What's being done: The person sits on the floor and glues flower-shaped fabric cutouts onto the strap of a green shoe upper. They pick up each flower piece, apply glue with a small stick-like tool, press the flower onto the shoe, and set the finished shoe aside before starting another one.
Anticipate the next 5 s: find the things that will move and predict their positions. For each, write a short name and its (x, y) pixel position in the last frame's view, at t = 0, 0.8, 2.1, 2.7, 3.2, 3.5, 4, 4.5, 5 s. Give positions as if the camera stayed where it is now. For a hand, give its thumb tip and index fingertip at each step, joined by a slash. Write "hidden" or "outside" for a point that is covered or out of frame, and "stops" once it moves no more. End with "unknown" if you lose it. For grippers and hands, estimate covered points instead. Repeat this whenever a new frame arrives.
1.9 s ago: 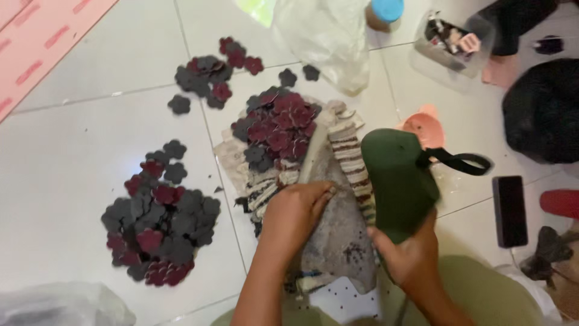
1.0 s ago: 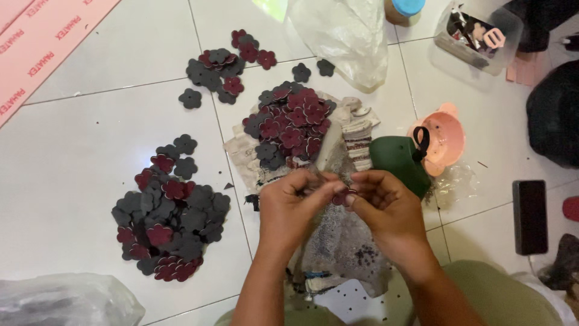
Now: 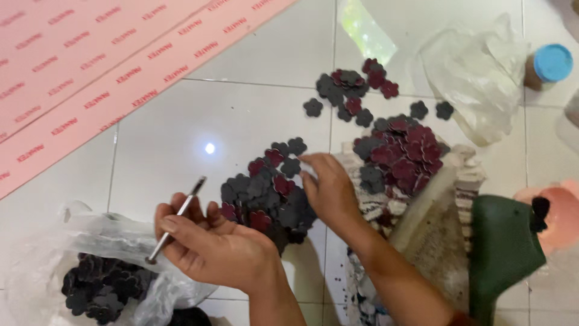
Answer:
green shoe last with black loop: (502, 249) (502, 249) (502, 249) (502, 249) (502, 249) (506, 249) (496, 248) (482, 247) outside
thin metal punch: (176, 220) (185, 212) (334, 180) (361, 189) (393, 216) (379, 212) (384, 215) (423, 230) (433, 220)
maroon and gray flower cutout: (296, 146) (311, 145) (423, 232) (430, 226) stops
maroon and gray flower cutout: (280, 149) (280, 149) hidden (421, 245) stops
left hand: (164, 223)/(165, 205) (177, 209)/(181, 196) (342, 176)/(342, 174) (368, 188)/(368, 182) (398, 221)/(403, 213) (384, 216)/(388, 208) (388, 219)/(391, 215) (428, 231)/(432, 224) (419, 229)/(432, 216)
right hand: (303, 174)/(302, 156) (302, 149)/(307, 134) (437, 241)/(442, 227) (429, 273)/(427, 246) (498, 303)/(527, 277) (469, 275)/(536, 243) (464, 278)/(524, 243) (445, 272)/(498, 243) (535, 321)/outside

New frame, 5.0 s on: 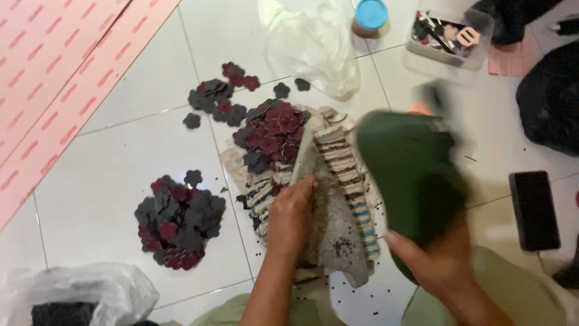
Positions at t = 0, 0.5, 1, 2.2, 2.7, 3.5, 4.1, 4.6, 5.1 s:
green shoe last with black loop: (412, 181) (352, 196) (341, 194) (347, 212) (346, 212) (345, 212) (392, 206) (344, 211) (343, 210)
thin metal punch: (314, 181) hidden hidden (261, 179) (284, 204) (285, 205) (308, 201) hidden hidden
left hand: (306, 193)/(312, 178) (309, 193)/(314, 182) (317, 199)/(314, 185) (263, 177)/(272, 170) (292, 205)/(295, 196) (294, 206)/(296, 198) (308, 208)/(306, 195) (306, 216)/(311, 202) (308, 215)/(313, 204)
right hand: (395, 235)/(430, 185) (365, 239)/(385, 190) (350, 230)/(367, 179) (349, 242)/(369, 193) (347, 241)/(367, 193) (349, 243)/(367, 196) (381, 264)/(406, 208) (370, 262)/(379, 210) (364, 257)/(379, 202)

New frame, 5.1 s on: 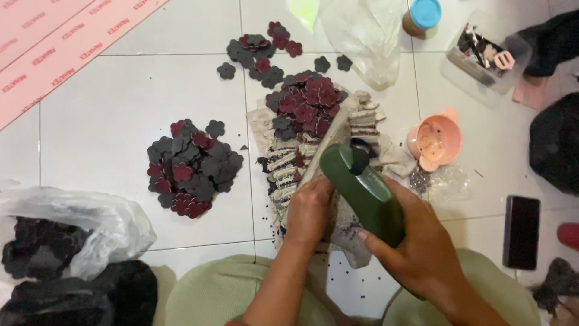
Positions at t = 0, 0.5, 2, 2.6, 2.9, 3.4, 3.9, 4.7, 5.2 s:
green shoe last with black loop: (365, 195) (366, 194) (388, 176) stops
thin metal punch: hidden hidden (218, 150) (174, 145) (122, 177) (126, 170) (134, 166) stops
maroon and gray flower cutout: hidden hidden hidden hidden hidden hidden (230, 128) (333, 157) (333, 157)
maroon and gray flower cutout: (214, 129) (214, 129) (214, 129) (214, 129) (214, 129) (214, 129) (214, 129) (214, 129) (233, 137)
left hand: (325, 193)/(334, 183) (325, 193)/(333, 182) (220, 147)/(223, 138) (173, 140)/(174, 131) (119, 167)/(115, 157) (114, 171)/(120, 157) (122, 166)/(129, 153) stops
right hand: (377, 243)/(402, 193) (369, 237)/(395, 185) (391, 192)/(430, 167) (340, 190)/(343, 179) (336, 194)/(341, 182) (227, 149)/(221, 132) (230, 132)/(232, 124) (237, 139)/(234, 125) (231, 142)/(234, 130)

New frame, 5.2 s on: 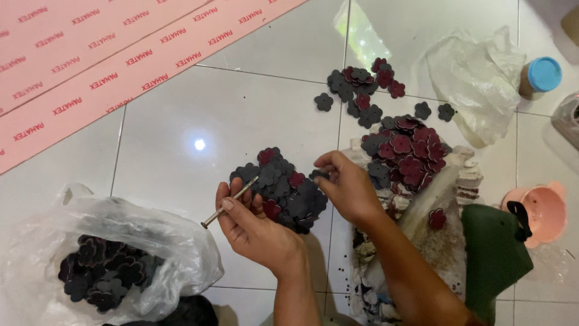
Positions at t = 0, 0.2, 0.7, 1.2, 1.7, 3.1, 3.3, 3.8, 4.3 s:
green shoe last with black loop: (493, 252) (493, 252) (493, 252) (493, 252) (493, 252) (474, 256) (472, 255) (473, 255) (454, 251)
thin metal punch: (230, 202) (231, 202) (234, 199) (260, 190) (304, 183) (386, 213) (390, 214) (406, 220) (426, 220)
maroon and gray flower cutout: (318, 176) (313, 191) (335, 208) (414, 262) (408, 274) (413, 279) stops
left hand: (224, 202)/(225, 184) (226, 201)/(226, 183) (228, 199)/(229, 181) (258, 187)/(258, 171) (305, 181)/(309, 169) (396, 220)/(397, 213) (399, 222)/(400, 212) (414, 225)/(417, 213) (429, 226)/(435, 218)
right hand: (317, 181)/(320, 167) (312, 203)/(304, 177) (338, 216)/(343, 205) (418, 290)/(424, 267) (407, 279)/(417, 267) (463, 254)/(520, 253) (462, 254)/(518, 253) (461, 254)/(517, 252) (443, 285)/(485, 267)

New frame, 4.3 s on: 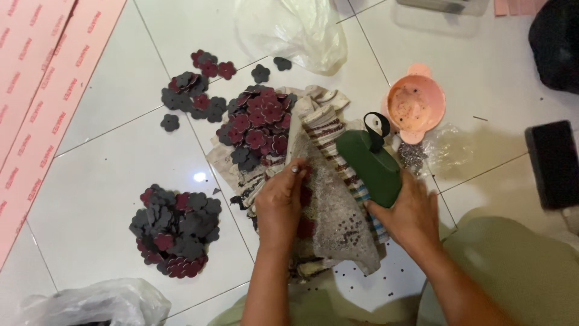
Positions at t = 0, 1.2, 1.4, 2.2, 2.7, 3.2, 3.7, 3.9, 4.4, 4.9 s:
green shoe last with black loop: (371, 170) (336, 173) (339, 167) (390, 172) (351, 181) (351, 184) (346, 183) (345, 185) (345, 184) (355, 187)
thin metal punch: (295, 168) hidden hidden (311, 152) (297, 159) (278, 190) (280, 201) (282, 200) (284, 199) (305, 202)
left hand: (301, 173)/(301, 163) (310, 175)/(306, 163) (307, 171)/(308, 161) (310, 164)/(309, 157) (303, 166)/(301, 154) (271, 192)/(278, 183) (282, 201)/(291, 197) (283, 201)/(292, 197) (290, 204)/(293, 198) (304, 214)/(305, 196)
right hand: (371, 207)/(402, 169) (349, 224)/(373, 165) (360, 222)/(383, 154) (345, 217)/(353, 166) (362, 221)/(377, 165) (359, 222)/(377, 173) (356, 223)/(375, 172) (355, 225)/(374, 173) (355, 225)/(375, 174) (372, 244)/(399, 182)

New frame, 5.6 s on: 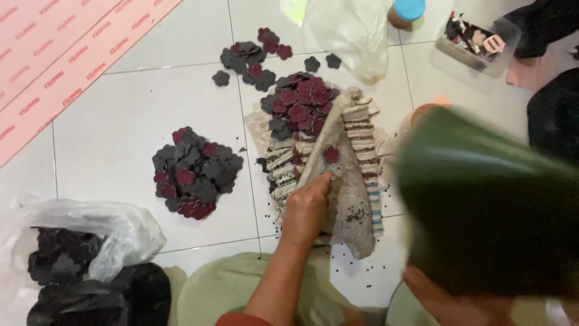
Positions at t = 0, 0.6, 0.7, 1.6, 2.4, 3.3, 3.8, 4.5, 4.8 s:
green shoe last with black loop: (484, 208) (442, 215) (353, 194) (363, 203) (360, 203) (374, 195) (372, 193) stops
thin metal punch: (331, 177) (332, 176) (329, 178) (296, 198) (299, 200) (318, 175) (318, 151) (317, 196) (314, 172)
left hand: (322, 192)/(328, 179) (321, 192)/(328, 176) (323, 191)/(325, 179) (306, 201)/(308, 197) (303, 202)/(305, 197) (318, 184)/(312, 174) (326, 164)/(315, 160) (319, 203)/(313, 202) (317, 178)/(307, 176)
right hand: (402, 271)/(428, 213) (378, 253)/(397, 210) (366, 243)/(386, 198) (367, 240)/(390, 196) (366, 240)/(389, 195) (373, 228)/(399, 188) (372, 228)/(398, 188) stops

